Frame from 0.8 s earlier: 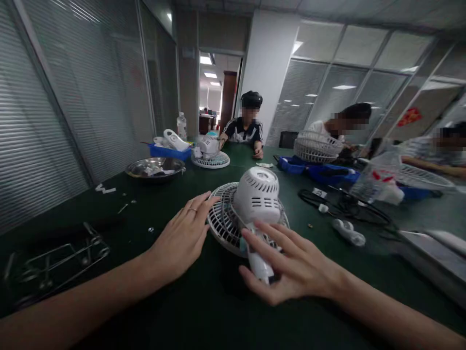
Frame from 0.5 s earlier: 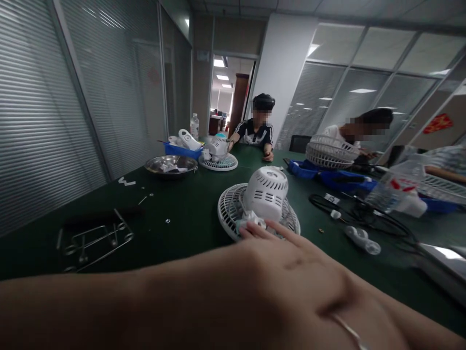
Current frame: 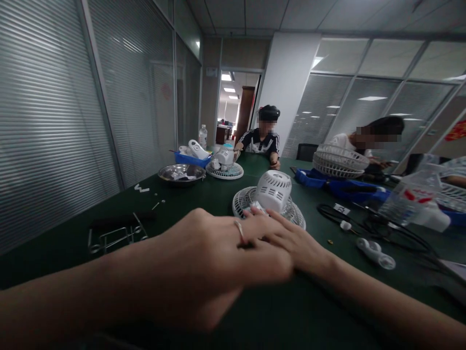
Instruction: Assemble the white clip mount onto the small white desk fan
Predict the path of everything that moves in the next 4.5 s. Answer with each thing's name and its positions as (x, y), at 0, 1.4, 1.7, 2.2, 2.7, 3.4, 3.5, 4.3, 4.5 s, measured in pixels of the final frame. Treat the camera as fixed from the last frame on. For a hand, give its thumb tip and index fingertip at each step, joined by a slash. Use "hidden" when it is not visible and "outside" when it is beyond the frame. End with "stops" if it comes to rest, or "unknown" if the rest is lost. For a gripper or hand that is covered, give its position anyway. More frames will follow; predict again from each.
white desk fan with fitted mount: (272, 199) (266, 170) (267, 157) stops
white desk fan with teal blades: (225, 162) (225, 162) (225, 162) (228, 159) (246, 176) (273, 213) (272, 212) (259, 217) (257, 216)
round teal cap: (229, 146) (229, 146) (229, 146) (231, 145) (255, 156) (280, 177) (279, 177) (285, 146) (310, 156)
left hand: (212, 310)/(234, 301) (225, 234)/(228, 222) (226, 233)/(228, 221) (221, 237)/(227, 223) (222, 232)/(224, 215) (226, 214)/(222, 202) (225, 213)/(220, 200) (232, 259)/(255, 249) (228, 246)/(240, 237)
right hand: (265, 240)/(246, 233) (275, 183)/(275, 177) (235, 175)/(235, 168) (216, 170)/(218, 166) (236, 190)/(239, 193) (261, 169)/(272, 179) (260, 169)/(272, 181) (277, 130)/(286, 155) (306, 141)/(310, 169)

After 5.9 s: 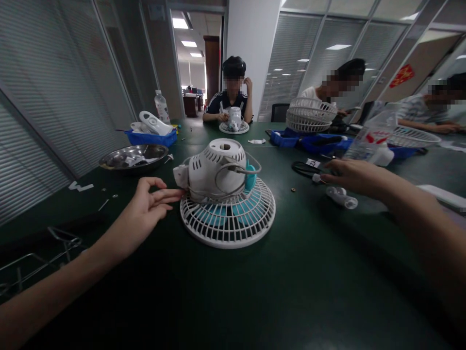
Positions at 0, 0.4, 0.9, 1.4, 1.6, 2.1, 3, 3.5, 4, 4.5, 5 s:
white desk fan with teal blades: (226, 192) (229, 194) (234, 193) (235, 208) (231, 206) stops
white plastic clip mount: (341, 197) (342, 199) (327, 195) (310, 227) (307, 207) (299, 191) (290, 192) (295, 199) (290, 185) (284, 182) (284, 181)
white knob bolt: (317, 178) (317, 178) (317, 178) (317, 178) hidden hidden hidden (316, 177) (307, 162) (297, 185) (294, 190)
left hand: (168, 206)/(165, 191) (172, 211)/(180, 209) (195, 242)/(218, 224) (277, 203)/(275, 180) (288, 190)/(276, 176) (288, 176)/(270, 171) (290, 191)/(279, 177) (291, 197)/(280, 184) (285, 182)/(274, 173) (286, 182)/(272, 173) (287, 180)/(270, 173)
right hand: (320, 174)/(323, 172) (325, 190)/(338, 192) (339, 202)/(303, 176) (324, 223)/(295, 199) (314, 198)/(298, 183) (297, 178)/(288, 176) (312, 151)/(277, 160) (313, 179)/(310, 175) (311, 160)/(314, 162) (306, 191)/(304, 178) (302, 204)/(298, 186)

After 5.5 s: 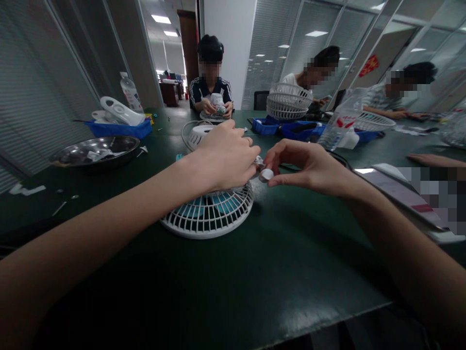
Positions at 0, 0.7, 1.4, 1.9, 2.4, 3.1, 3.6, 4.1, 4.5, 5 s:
white desk fan with teal blades: (209, 193) (209, 193) (210, 193) (210, 194) (209, 194) (206, 192) (199, 182) (194, 181) (189, 180) (202, 180)
white plastic clip mount: (260, 165) (262, 172) (261, 170) (262, 173) (262, 175) (248, 203) (136, 193) (148, 183) (157, 175) (163, 194)
white knob bolt: (267, 175) (254, 185) (263, 178) (261, 179) (259, 181) (236, 205) hidden hidden hidden hidden
small brass nut: hidden hidden hidden hidden hidden (274, 176) (252, 163) (188, 125) hidden hidden
left hand: (261, 165)/(249, 159) (262, 166)/(249, 158) (263, 167)/(250, 157) (263, 169)/(249, 163) (264, 163)/(247, 164) (265, 168)/(249, 175) (198, 107)/(202, 95) unknown
right hand: (271, 188)/(270, 168) (252, 195)/(256, 156) (264, 186)/(258, 161) (258, 190)/(259, 164) (256, 190)/(259, 163) (274, 176)/(274, 174) (262, 173)/(265, 172) (192, 129)/(192, 121) (188, 202)/(177, 205) (196, 281)/(185, 278)

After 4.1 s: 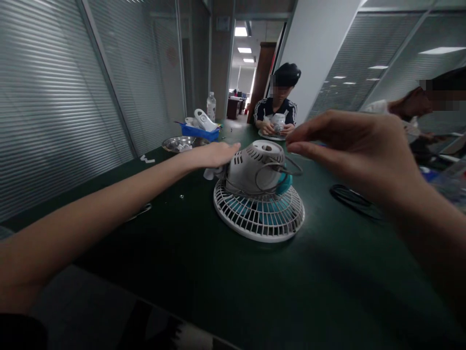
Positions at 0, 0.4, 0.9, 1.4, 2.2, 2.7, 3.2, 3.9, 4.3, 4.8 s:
white desk fan with teal blades: (256, 187) (254, 185) (267, 188) (275, 188) (306, 215) (303, 214) (301, 213) (304, 209) (297, 205) (300, 203)
white plastic clip mount: (220, 177) (226, 173) (226, 189) (228, 192) (246, 233) (245, 231) (246, 229) (245, 228) (249, 230) (240, 222)
small brass nut: (287, 145) hidden hidden hidden (272, 239) (266, 237) hidden hidden hidden hidden
right hand: (291, 148)/(290, 142) (264, 201)/(256, 200) (256, 266)/(243, 261) (280, 254)/(265, 248) (303, 263)/(277, 249) (297, 271)/(268, 252) (287, 263)/(263, 246) (291, 243)/(270, 234) (291, 255)/(260, 241) (278, 258)/(255, 237)

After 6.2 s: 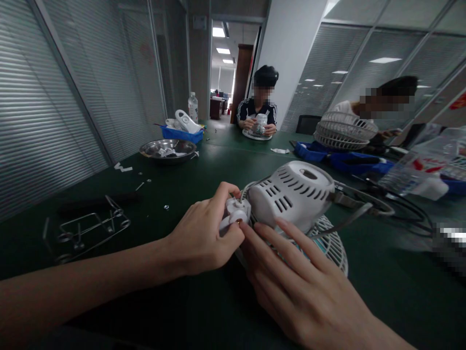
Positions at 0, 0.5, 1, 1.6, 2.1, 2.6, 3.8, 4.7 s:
white desk fan with teal blades: (293, 210) (296, 209) (297, 212) (301, 213) (298, 216) (275, 206) (275, 200) (271, 197)
white plastic clip mount: (233, 215) (238, 251) (261, 274) (256, 265) (256, 271) (266, 279) (247, 229) (250, 251)
white knob bolt: hidden (243, 221) (254, 242) (250, 237) (249, 239) (251, 244) hidden (237, 231)
left hand: (238, 223)/(241, 200) (258, 223)/(257, 232) (255, 239)/(257, 254) (248, 243)/(255, 235) (250, 247)/(259, 242) (252, 261)/(252, 238) (254, 230)/(257, 241) (248, 217)/(244, 229)
right hand: (255, 278)/(245, 264) (289, 276)/(256, 254) (296, 278)/(270, 264) (285, 265)/(272, 249) (284, 265)/(271, 258) (284, 262)/(280, 249) (294, 262)/(268, 242) (294, 265)/(267, 244)

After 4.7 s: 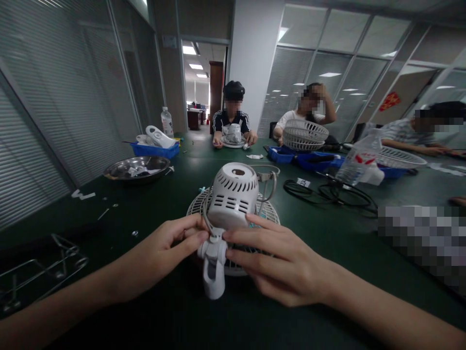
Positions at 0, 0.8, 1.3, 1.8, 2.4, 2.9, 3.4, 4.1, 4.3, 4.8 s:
white plastic clip mount: (214, 268) (221, 268) (224, 268) (222, 273) (225, 271) (224, 274) (226, 269) (223, 273) (225, 274) (229, 275)
white knob bolt: (202, 249) (208, 247) (208, 247) (208, 253) (209, 246) (208, 248) (210, 246) (208, 252) (208, 254) (212, 251)
left hand: (211, 233)/(211, 245) (213, 236)/(211, 265) (216, 260)/(217, 240) (216, 237)/(215, 260) (223, 261)/(214, 244) (218, 260)/(218, 253) (216, 255)/(215, 244) (216, 285)/(211, 251) (215, 281)/(210, 242) (215, 255)/(207, 282)
right hand: (254, 273)/(229, 257) (243, 264)/(235, 254) (246, 254)/(237, 253) (251, 261)/(237, 261) (250, 253)/(239, 252) (251, 258)/(238, 261) (251, 259)/(238, 257) (250, 260)/(234, 261) (254, 256)/(238, 255) (257, 259)/(242, 258)

